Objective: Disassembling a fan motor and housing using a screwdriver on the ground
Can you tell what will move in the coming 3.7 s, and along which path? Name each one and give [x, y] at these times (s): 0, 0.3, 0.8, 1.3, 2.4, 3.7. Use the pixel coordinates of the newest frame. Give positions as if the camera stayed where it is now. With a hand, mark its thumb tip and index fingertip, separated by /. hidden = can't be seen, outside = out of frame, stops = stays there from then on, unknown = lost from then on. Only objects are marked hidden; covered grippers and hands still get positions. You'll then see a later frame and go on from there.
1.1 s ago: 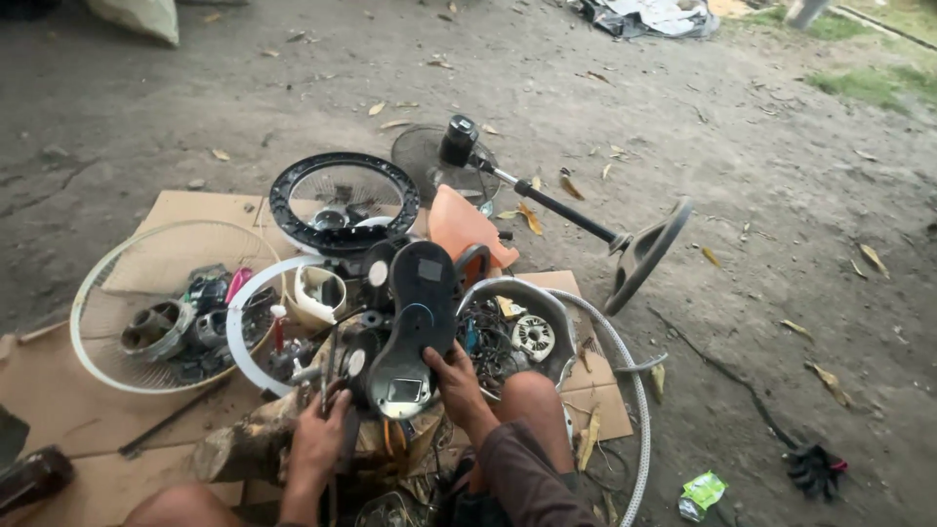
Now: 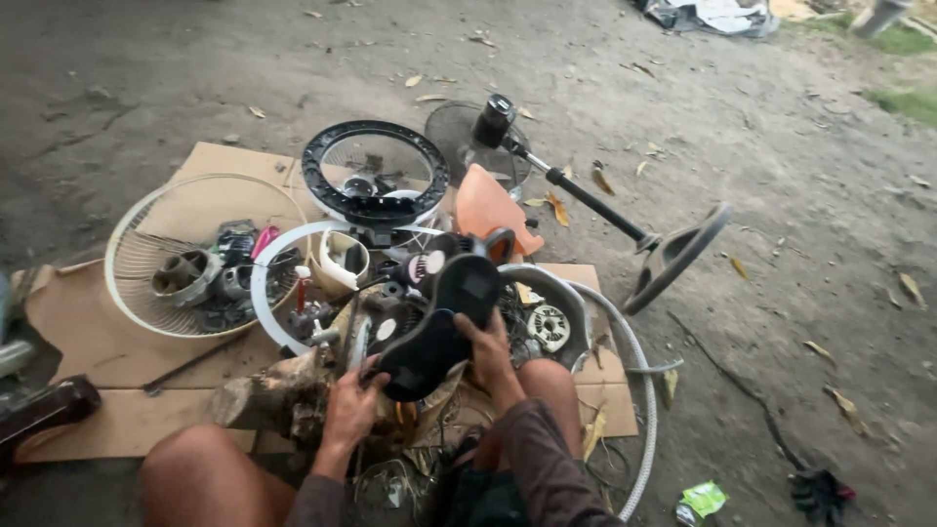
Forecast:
black plastic fan housing: [439, 328] [450, 309] [439, 324] [456, 311] [459, 313] [413, 355]
screwdriver: [360, 369] [378, 375] [396, 374] [377, 368] [356, 367] [313, 338]
left hand: [386, 379]/[381, 358] [397, 383]/[375, 375] [410, 387]/[393, 380] [389, 403]/[375, 363] [377, 380]/[357, 344] [326, 364]/[304, 340]
right hand: [459, 322]/[467, 299] [466, 309]/[485, 288] [449, 325]/[463, 292] [480, 302]/[496, 282] [505, 301]/[514, 289] [464, 322]/[468, 306]

